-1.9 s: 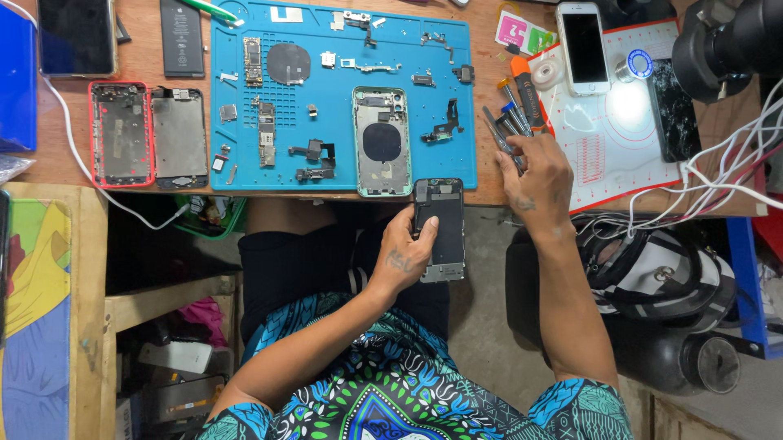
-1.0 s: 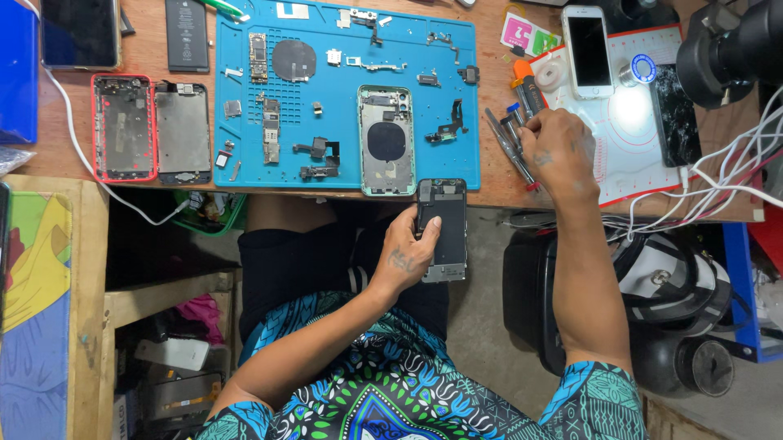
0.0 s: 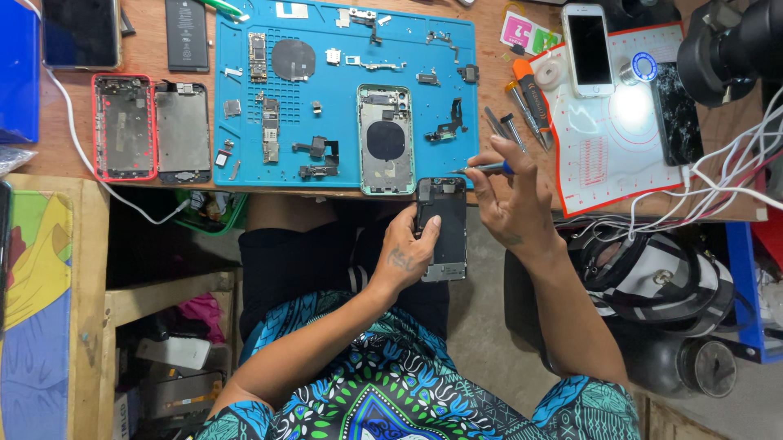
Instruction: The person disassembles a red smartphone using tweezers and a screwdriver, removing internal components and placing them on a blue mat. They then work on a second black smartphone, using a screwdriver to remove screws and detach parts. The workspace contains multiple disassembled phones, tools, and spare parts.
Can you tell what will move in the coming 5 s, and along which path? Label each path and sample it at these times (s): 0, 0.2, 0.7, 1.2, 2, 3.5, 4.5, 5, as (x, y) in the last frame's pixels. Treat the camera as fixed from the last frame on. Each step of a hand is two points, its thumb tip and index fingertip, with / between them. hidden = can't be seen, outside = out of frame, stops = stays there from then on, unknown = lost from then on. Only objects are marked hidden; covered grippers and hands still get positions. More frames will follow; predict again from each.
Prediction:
blue-capped precision screwdriver: (485, 169) (478, 173) (472, 175) (468, 175) (462, 170) (502, 159) (502, 153) (492, 156)
right hand: (469, 173)/(497, 141) (463, 176)/(485, 145) (457, 176)/(477, 148) (452, 177)/(471, 148) (458, 186)/(468, 139) (499, 165)/(522, 133) (501, 155)/(518, 147) (495, 168)/(497, 151)

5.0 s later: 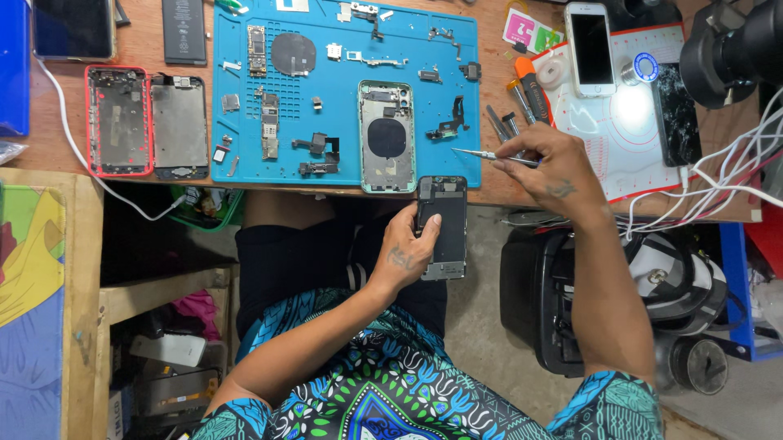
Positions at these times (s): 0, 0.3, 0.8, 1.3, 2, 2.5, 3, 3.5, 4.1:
blue-capped precision screwdriver: (495, 155) (495, 153) (472, 149) hidden hidden hidden (529, 137) (532, 141) (535, 146)
right hand: (498, 168)/(500, 151) (497, 163)/(483, 149) (480, 154)/(463, 144) (491, 160)/(454, 151) (485, 162)/(448, 152) (482, 157)/(457, 146) (523, 142)/(525, 121) (526, 133)/(537, 120) (457, 196)/(463, 172)

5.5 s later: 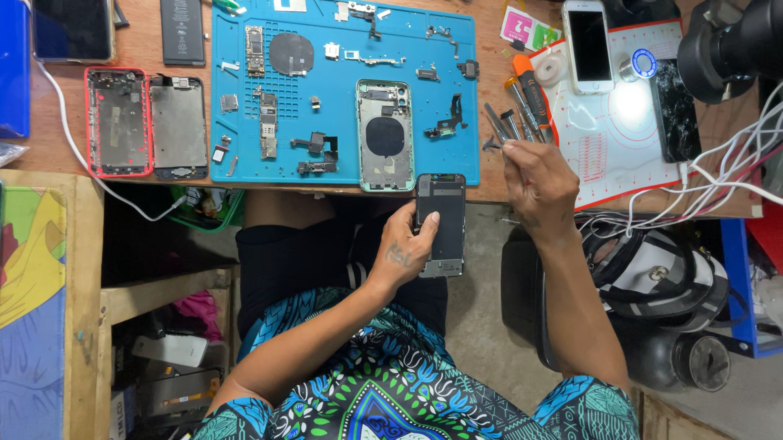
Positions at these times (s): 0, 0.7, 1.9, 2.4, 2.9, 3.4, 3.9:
black phone display assembly: (440, 225) (444, 250) (449, 269) (401, 180) outside outside outside
earpiece speaker flex assembly: (493, 144) (461, 171) stops
left hand: (439, 213)/(443, 213) (440, 237)/(443, 235) (445, 260)/(448, 257) (393, 194)/(397, 174) (328, 214)/(336, 201) (279, 197)/(286, 193) (281, 182)/(288, 192)
right hand: (505, 154)/(510, 147) (474, 183)/(475, 172) (512, 225)/(512, 228) (446, 225)/(452, 198) (472, 20)/outside outside outside

